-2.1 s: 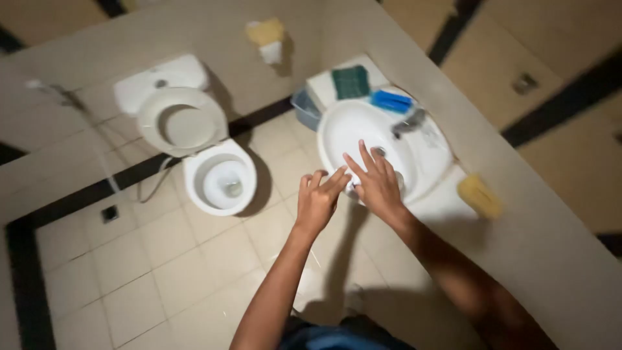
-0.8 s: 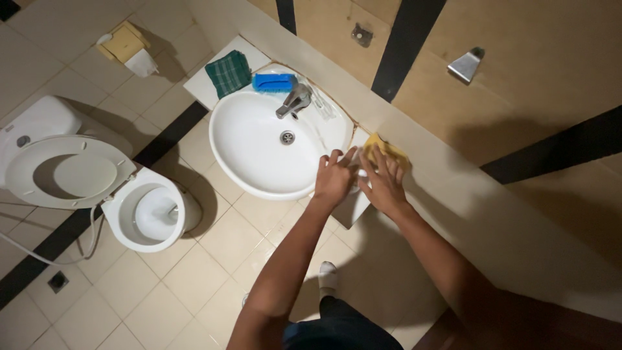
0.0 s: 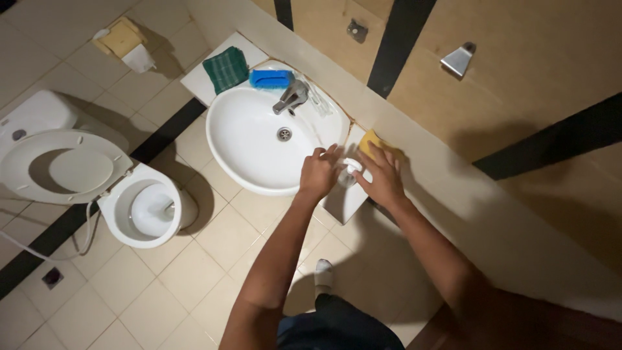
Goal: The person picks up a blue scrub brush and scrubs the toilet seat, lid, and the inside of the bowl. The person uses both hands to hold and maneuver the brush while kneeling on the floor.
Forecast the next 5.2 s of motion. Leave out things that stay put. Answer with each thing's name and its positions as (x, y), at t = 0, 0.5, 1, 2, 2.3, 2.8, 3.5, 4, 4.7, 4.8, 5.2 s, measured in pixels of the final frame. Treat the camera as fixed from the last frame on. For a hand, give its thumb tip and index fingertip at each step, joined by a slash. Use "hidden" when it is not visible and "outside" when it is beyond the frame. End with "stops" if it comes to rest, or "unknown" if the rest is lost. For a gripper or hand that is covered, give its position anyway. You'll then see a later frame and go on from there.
clear spray bottle with white trigger: (348, 174) (347, 197) (347, 197) (347, 197) (347, 197) (347, 197) hidden hidden hidden hidden hidden
blue scrub brush: (271, 79) (271, 79) (271, 79) (271, 79) (271, 79) (271, 79) (282, 89) (277, 91) (178, 106) (153, 115) (70, 157)
left hand: (342, 168)/(341, 149) (296, 180)/(278, 152) (229, 213)/(202, 187) (146, 248)/(123, 227) (163, 226)/(146, 202) (215, 170)/(208, 144) (284, 122)/(284, 98) (278, 112)/(275, 89) (178, 120)/(180, 106) (155, 128)/(156, 115) (70, 170)/(67, 157)
right hand: (355, 174)/(359, 152) (332, 171)/(337, 138) (262, 195)/(255, 162) (194, 224)/(185, 194) (218, 203)/(214, 173) (261, 145)/(262, 122) (293, 103)/(290, 87) (293, 97)/(291, 96) (194, 107)/(185, 103) (172, 118)/(160, 111) (97, 157)/(84, 152)

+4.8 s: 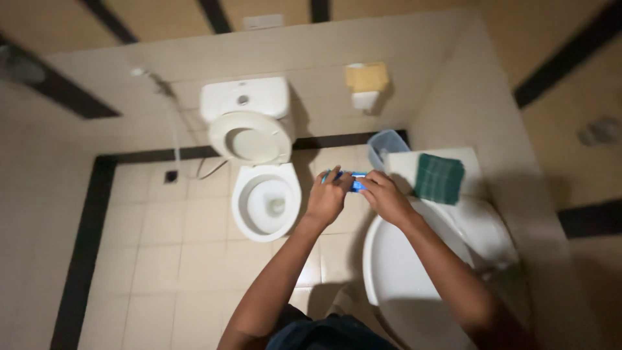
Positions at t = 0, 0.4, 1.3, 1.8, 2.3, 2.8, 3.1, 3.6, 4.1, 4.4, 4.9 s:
blue scrub brush: (351, 181) (273, 168) (193, 175) (215, 146) (221, 123) (210, 124) (203, 128) (220, 123) (205, 125) (216, 124) (212, 121)
left hand: (341, 188)/(351, 178) (261, 176)/(268, 165) (186, 195)/(190, 177) (211, 180)/(208, 152) (220, 155)/(214, 128) (210, 156)/(202, 130) (205, 161)/(194, 135) (219, 156)/(215, 129) (207, 160)/(198, 133) (219, 158)/(210, 131) (215, 155)/(205, 128)
right hand: (361, 193)/(358, 181) (283, 177)/(279, 166) (192, 188)/(190, 179) (215, 157)/(217, 150) (220, 134)/(219, 128) (207, 136)/(205, 131) (198, 140)/(197, 136) (218, 134)/(218, 129) (200, 136)/(199, 133) (212, 134)/(211, 129) (208, 133)/(207, 128)

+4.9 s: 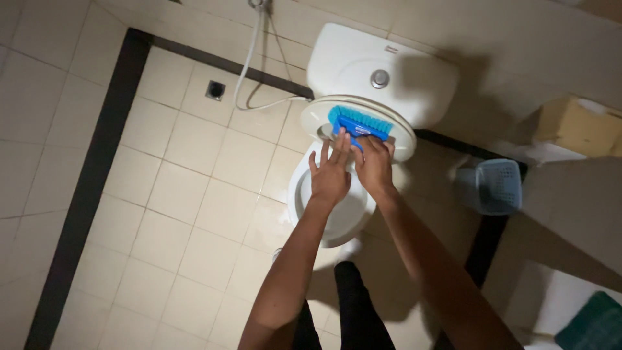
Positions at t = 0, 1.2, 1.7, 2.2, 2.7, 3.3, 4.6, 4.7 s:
blue scrub brush: (360, 124) (326, 136) (328, 142) (325, 148) (328, 138) (328, 140) stops
left hand: (345, 176)/(347, 135) (315, 163)/(314, 142) (319, 164)/(316, 146) (317, 167)/(314, 153) (314, 156)/(316, 140) (316, 159)/(315, 142) (315, 167)/(312, 149) (316, 165)/(312, 148)
right hand: (353, 148)/(354, 140) (319, 153)/(318, 145) (321, 157)/(323, 152) (318, 162)/(319, 158) (320, 151)/(323, 146) (319, 153)/(321, 150) stops

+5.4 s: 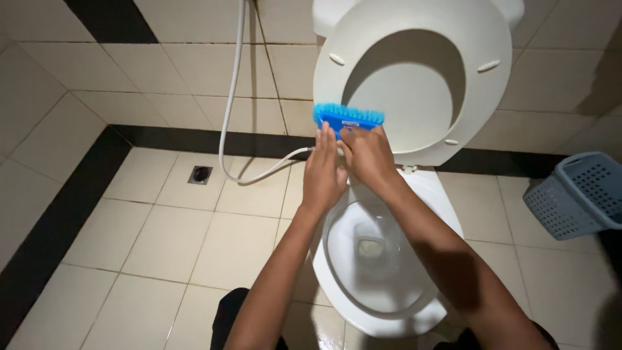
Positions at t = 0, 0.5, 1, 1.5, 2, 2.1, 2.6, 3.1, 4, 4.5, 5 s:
blue scrub brush: (348, 119) (351, 92) (348, 103) (351, 124) (371, 149) (371, 148) (360, 153) (362, 152) (366, 146) (367, 143) (366, 154)
left hand: (340, 169)/(328, 128) (336, 147)/(334, 97) (336, 154)/(328, 110) (345, 174)/(335, 132) (365, 199)/(354, 160) (367, 202)/(353, 161) (352, 201)/(341, 162) (358, 203)/(345, 162) (363, 195)/(350, 155) (362, 195)/(352, 153) (359, 205)/(351, 164)
right hand: (338, 143)/(343, 141) (341, 118)/(344, 108) (338, 129)/(341, 118) (345, 147)/(348, 143) (368, 169)/(370, 169) (367, 169)/(368, 170) (352, 175)/(354, 175) (358, 174)/(359, 174) (361, 170)/(362, 166) (364, 169)/(364, 164) (362, 178)/(364, 177)

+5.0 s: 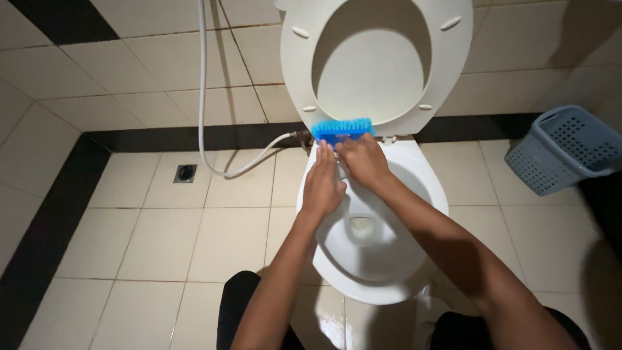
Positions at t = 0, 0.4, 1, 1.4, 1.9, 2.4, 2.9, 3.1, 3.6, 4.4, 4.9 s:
blue scrub brush: (342, 132) (338, 130) (340, 136) (341, 122) (338, 118) (342, 139) (393, 135) (417, 132) (369, 137) (412, 132) (384, 142)
left hand: (341, 184)/(328, 144) (339, 180)/(324, 142) (339, 186)/(326, 147) (340, 172)/(325, 132) (337, 167)/(323, 128) (341, 187)/(329, 148) (385, 190)/(386, 149) (404, 187)/(411, 147) (362, 186)/(357, 145) (405, 188)/(406, 149) (388, 195)/(377, 156)
right hand: (341, 157)/(342, 155) (336, 155)/(337, 153) (337, 160)/(339, 155) (336, 146)/(337, 140) (335, 142)/(333, 134) (339, 161)/(339, 156) (396, 158)/(397, 151) (423, 156)/(423, 146) (368, 159)/(369, 153) (417, 157)/(419, 151) (388, 166)/(387, 158)

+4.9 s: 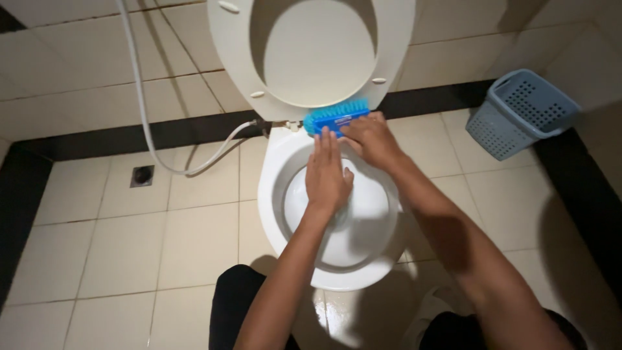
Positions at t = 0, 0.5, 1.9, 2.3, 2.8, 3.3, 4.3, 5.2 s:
blue scrub brush: (336, 119) (290, 122) (287, 122) (330, 114) (400, 76) (415, 14) (406, 34) (402, 37)
left hand: (347, 171)/(331, 133) (299, 170)/(280, 132) (298, 171)/(277, 134) (339, 169)/(324, 130) (396, 136)/(396, 84) (414, 83)/(432, 14) (403, 98)/(423, 37) (396, 96)/(417, 38)
right hand: (344, 143)/(342, 134) (291, 143)/(292, 137) (290, 145)/(291, 140) (337, 138)/(336, 131) (406, 97)/(409, 85) (428, 44)/(434, 28) (416, 62)/(418, 49) (415, 62)/(419, 50)

